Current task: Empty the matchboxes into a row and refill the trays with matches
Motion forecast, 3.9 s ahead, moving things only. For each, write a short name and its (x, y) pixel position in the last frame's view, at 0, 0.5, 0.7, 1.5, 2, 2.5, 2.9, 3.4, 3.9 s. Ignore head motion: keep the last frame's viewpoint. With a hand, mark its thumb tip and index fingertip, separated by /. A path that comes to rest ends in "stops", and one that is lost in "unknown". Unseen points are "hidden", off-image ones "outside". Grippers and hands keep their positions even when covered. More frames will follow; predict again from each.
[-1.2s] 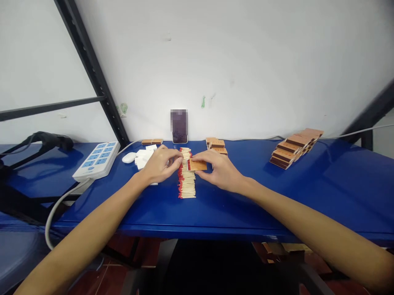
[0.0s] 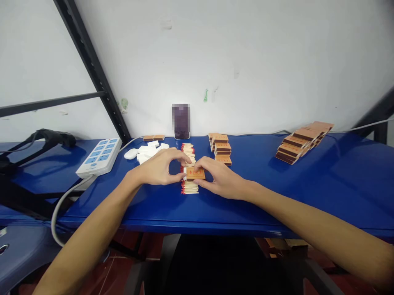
orange matchbox sleeve: (196, 173) (196, 173) (196, 174) (221, 158) (226, 154) stops
white matchbox tray: (185, 173) (186, 173) (186, 174) (191, 174) (192, 172) (192, 170) (190, 170) (173, 150) (174, 163)
left hand: (185, 175)/(191, 165) (189, 179)/(193, 167) (187, 181)/(192, 167) (184, 180)/(188, 172) (185, 179)/(187, 170) (183, 175)/(187, 167) (181, 176)/(185, 167) (171, 155)/(174, 147) (177, 165)/(181, 152)
right hand: (197, 181)/(197, 175) (197, 181)/(199, 178) (197, 182)/(202, 179) (219, 165)/(222, 159) (226, 160)/(221, 151) (222, 157)/(220, 156) (223, 155)/(221, 157) (206, 177)/(209, 179) (205, 183)/(208, 185)

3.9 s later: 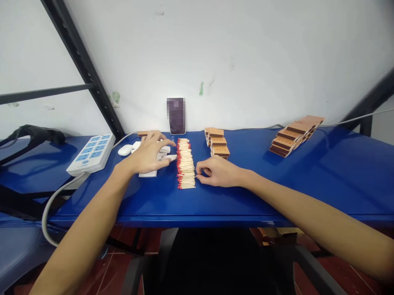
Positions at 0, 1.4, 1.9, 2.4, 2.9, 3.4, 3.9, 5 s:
orange matchbox sleeve: hidden hidden hidden hidden hidden (278, 126) (210, 147) (196, 142)
white matchbox tray: hidden hidden hidden hidden hidden (273, 122) (209, 137) (184, 141)
left hand: (172, 160)/(176, 147) (175, 149)/(176, 151) (166, 158)/(173, 152) (162, 158)/(172, 161) (168, 154)/(172, 155) (168, 149)/(172, 149) (171, 143)/(179, 140) (185, 146)/(188, 135)
right hand: (201, 178)/(203, 179) (205, 155)/(211, 161) (264, 133)/(276, 126) (270, 132)/(273, 124) (271, 134)/(271, 128) (270, 120)/(262, 116) (206, 136)/(207, 143) (196, 133)/(196, 139)

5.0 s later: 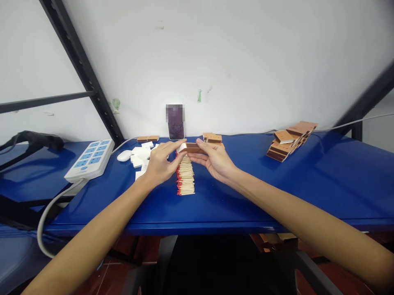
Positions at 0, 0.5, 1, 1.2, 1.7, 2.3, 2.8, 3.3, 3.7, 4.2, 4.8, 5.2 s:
orange matchbox sleeve: (195, 148) (189, 149) (176, 149) (175, 149) (183, 154) (185, 158) (188, 159) (204, 141) (229, 147) (227, 149) stops
white matchbox tray: (183, 147) (181, 148) (192, 149) (190, 151) (178, 153) (180, 157) (182, 158) (186, 159) (184, 151) (155, 148) hidden hidden
orange matchbox sleeve: (284, 136) (284, 136) (284, 136) (284, 136) (284, 136) (284, 136) (284, 136) (284, 136) (284, 136) (252, 139) (203, 145) (183, 144)
white matchbox tray: hidden hidden hidden hidden hidden hidden hidden hidden hidden hidden (206, 138) (179, 150)
left hand: (184, 152)/(187, 141) (182, 151)/(187, 139) (187, 159)/(195, 141) (181, 157)/(195, 144) (181, 158)/(185, 148) (180, 160)/(185, 156) (179, 160)/(182, 158) (179, 160)/(182, 159) (176, 154)/(178, 151) (157, 146)/(158, 140) (169, 149)/(175, 147) (181, 154)/(184, 140)
right hand: (195, 140)/(195, 146) (192, 144)/(196, 146) (193, 149)/(189, 143) (191, 150)/(187, 143) (192, 157)/(185, 148) (193, 161)/(186, 157) (197, 164)/(191, 158) (216, 143)/(215, 139) (229, 143)/(234, 144) (270, 140)/(271, 134) (203, 144)/(205, 137) (186, 136)/(192, 138)

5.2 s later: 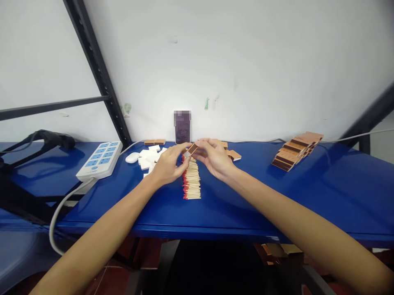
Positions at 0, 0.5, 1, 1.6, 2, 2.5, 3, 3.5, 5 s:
orange matchbox sleeve: (193, 149) (192, 147) (191, 146) (189, 146) (193, 145) (192, 156) (195, 158) (202, 158) (235, 152)
white matchbox tray: (187, 154) (184, 151) (187, 154) (198, 144) (183, 148) (186, 157) (188, 158) (191, 159) hidden
left hand: (188, 158)/(193, 145) (187, 154)/(191, 145) (186, 155)/(186, 151) (183, 148)/(187, 144) (190, 150)/(192, 145) (186, 157)/(191, 154) (186, 158)/(191, 157) (185, 158)/(188, 157) (164, 147)/(164, 146)
right hand: (195, 141)/(200, 144) (195, 141)/(195, 146) (185, 159)/(184, 152) (198, 146)/(197, 143) (195, 148)/(197, 145) (197, 159)/(194, 155) (199, 160)/(197, 158) (206, 159)/(205, 156) (275, 149)/(279, 142)

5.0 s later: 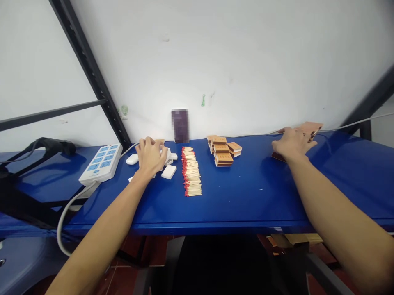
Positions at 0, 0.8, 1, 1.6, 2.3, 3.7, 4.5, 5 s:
orange matchbox sleeve: hidden hidden hidden (198, 151) (208, 151) (203, 174) (221, 187) (244, 161)
white matchbox tray: hidden hidden hidden (192, 149) (201, 152) (192, 173) (192, 191) (194, 191)
left hand: (163, 146)/(163, 146) (169, 147)/(171, 150) (170, 148)/(173, 150) (191, 157)/(193, 149) (193, 161)/(196, 148) (190, 183)/(193, 169) (185, 200)/(183, 189) (187, 200)/(186, 187)
right hand: (275, 142)/(279, 133) (279, 137)/(282, 131) (278, 131)/(279, 127) (195, 158)/(189, 142) (204, 141)/(206, 146) (202, 171)/(197, 169) (226, 195)/(216, 183) (245, 164)/(244, 160)

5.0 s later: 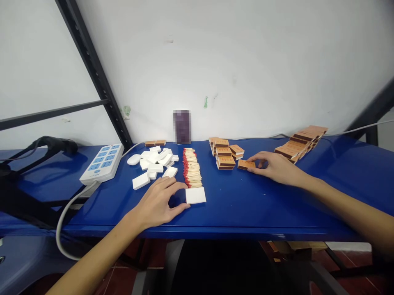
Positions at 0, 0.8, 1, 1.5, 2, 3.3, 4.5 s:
orange matchbox sleeve: (247, 165) (239, 157) stops
white matchbox tray: (196, 195) (197, 195) (196, 193) (157, 185) stops
orange matchbox sleeve: (286, 150) (285, 150) (285, 150) (279, 151) (245, 186) (210, 174) (205, 183)
white matchbox tray: hidden hidden hidden hidden hidden (199, 172) (193, 183)
left hand: (188, 203)/(187, 190) (187, 202)/(187, 189) (187, 200)/(185, 188) (156, 186)/(150, 175) (201, 215)/(195, 173) (189, 173)/(190, 167) (192, 185)/(192, 183)
right hand: (247, 167)/(247, 163) (279, 154)/(280, 148) (284, 157)/(278, 151) (283, 155)/(279, 150) (252, 190)/(241, 184) (213, 179)/(208, 169) (208, 185)/(203, 184)

